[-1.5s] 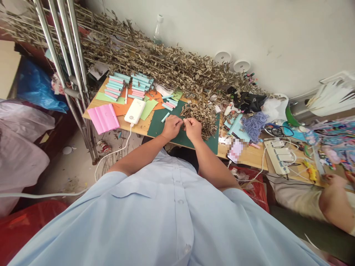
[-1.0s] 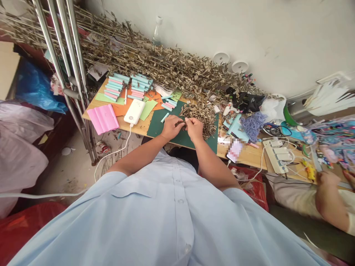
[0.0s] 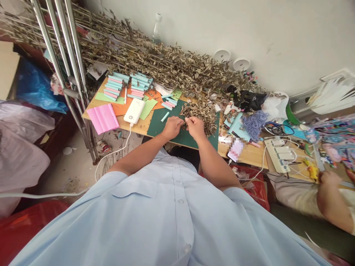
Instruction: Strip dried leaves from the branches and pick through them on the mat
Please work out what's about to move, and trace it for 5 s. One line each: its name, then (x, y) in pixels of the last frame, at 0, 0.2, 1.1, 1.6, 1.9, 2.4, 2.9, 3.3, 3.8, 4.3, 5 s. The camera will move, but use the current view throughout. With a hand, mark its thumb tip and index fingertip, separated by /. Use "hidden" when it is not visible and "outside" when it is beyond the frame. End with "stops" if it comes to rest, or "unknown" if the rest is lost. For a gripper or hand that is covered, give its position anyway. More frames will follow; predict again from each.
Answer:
right hand: (186, 118)/(186, 124) (185, 118)/(186, 124) (187, 118)/(187, 124) (183, 124)/(183, 126) (183, 124)/(183, 127) (184, 123)/(184, 125) (184, 123)/(184, 125) (182, 124)/(182, 127) (181, 123)/(182, 128) (184, 122)/(184, 116) (185, 119)/(187, 115)

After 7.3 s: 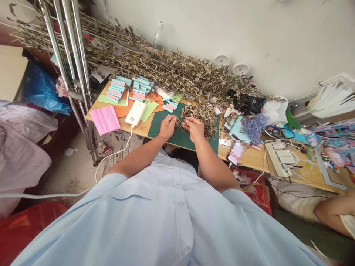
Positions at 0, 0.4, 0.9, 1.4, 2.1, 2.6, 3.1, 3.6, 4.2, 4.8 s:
dried leafy sprig: (180, 123) (180, 123) (181, 124) (180, 126) (181, 129) (183, 132) (182, 133) (185, 152) hidden hidden
left hand: (175, 118)/(177, 122) (176, 118)/(177, 122) (181, 121)/(179, 124) (179, 123)/(178, 125) (178, 123)/(177, 125) (182, 125)/(180, 128) (178, 123)/(177, 126) (180, 122)/(179, 125) (178, 122)/(180, 120) (185, 125)/(185, 127)
right hand: (185, 120)/(186, 118) (182, 118)/(181, 120) (181, 122)/(181, 126) (180, 125)/(181, 129) (181, 127)/(182, 131) (185, 132)/(184, 134) (182, 133)/(183, 138) (184, 154)/(184, 153) (205, 134)/(203, 131) (201, 129)/(201, 125)

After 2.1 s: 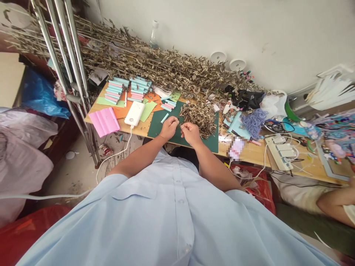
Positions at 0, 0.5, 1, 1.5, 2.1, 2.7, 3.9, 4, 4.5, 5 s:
dried leafy sprig: (180, 127) (182, 131) (181, 132) (185, 150) hidden hidden hidden hidden hidden hidden
dried leafy sprig: hidden hidden hidden hidden (202, 131) (198, 126) (185, 122) stops
left hand: (177, 121)/(176, 124) (181, 123)/(179, 126) (177, 121)/(176, 124) (179, 120)/(178, 124) (177, 120)/(179, 119) (184, 123)/(185, 125) (183, 123)/(186, 124) (183, 124)/(185, 121) (181, 121)/(182, 124) (181, 122)/(182, 125)
right hand: (180, 125)/(181, 129) (184, 130)/(183, 132) (182, 131)/(182, 136) (184, 152)/(185, 151) (204, 132)/(202, 129) (200, 126)/(200, 123) (185, 119)/(184, 120) (186, 119)/(184, 120) (184, 121)/(183, 123) (185, 120)/(184, 125)

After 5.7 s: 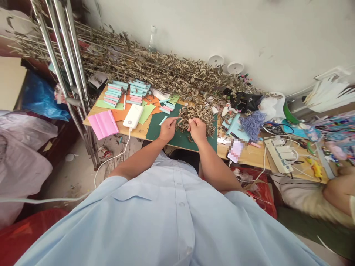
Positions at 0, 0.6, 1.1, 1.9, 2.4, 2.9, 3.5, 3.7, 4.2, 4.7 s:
dried leafy sprig: (184, 122) (183, 124) (182, 125) (187, 134) (181, 151) hidden hidden hidden hidden hidden
left hand: (175, 120)/(178, 120) (181, 123)/(182, 121) (180, 125)/(181, 128) (175, 120)/(178, 118) (173, 121)/(178, 120) (177, 122)/(180, 120) (176, 124)/(179, 122) (180, 124)/(181, 118) (180, 123)/(181, 123) (179, 124)/(180, 128)
right hand: (190, 120)/(189, 124) (185, 122)/(183, 125) (183, 122)/(184, 128) (188, 133)/(187, 137) (181, 152)/(179, 153) (186, 125)/(184, 121) (187, 115)/(187, 111) (188, 114)/(189, 110) (182, 121)/(183, 117) (181, 123)/(183, 119)

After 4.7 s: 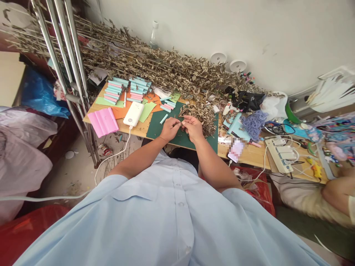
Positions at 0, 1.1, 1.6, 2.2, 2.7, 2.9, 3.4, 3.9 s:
dried leafy sprig: (182, 123) (184, 121) (184, 141) (182, 151) hidden hidden hidden hidden
left hand: (180, 123)/(180, 126) (180, 123)/(180, 128) (176, 120)/(178, 118) (177, 125)/(180, 122) (177, 126)/(180, 128) (176, 126)/(179, 128) (174, 125)/(177, 126) (179, 122)/(181, 119)
right hand: (182, 122)/(184, 117) (186, 120)/(188, 117) (185, 142)/(184, 139) (183, 152)/(181, 152) (187, 128)/(182, 125) (184, 123)/(180, 118) (180, 123)/(176, 120) (185, 117)/(184, 112)

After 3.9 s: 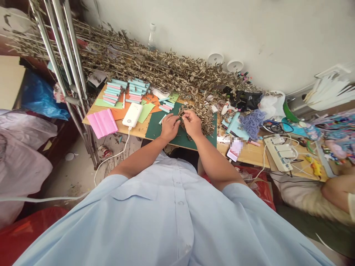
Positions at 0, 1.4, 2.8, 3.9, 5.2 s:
dried leafy sprig: (182, 117) (181, 120) (187, 122) (207, 139) hidden
left hand: (178, 122)/(180, 119) (178, 122)/(179, 127) (179, 124)/(179, 129) (176, 121)/(178, 117) (182, 126)/(184, 126)
right hand: (183, 117)/(183, 112) (182, 117)/(182, 121) (189, 116)/(189, 122) (205, 138)/(204, 138) (208, 141)/(208, 135)

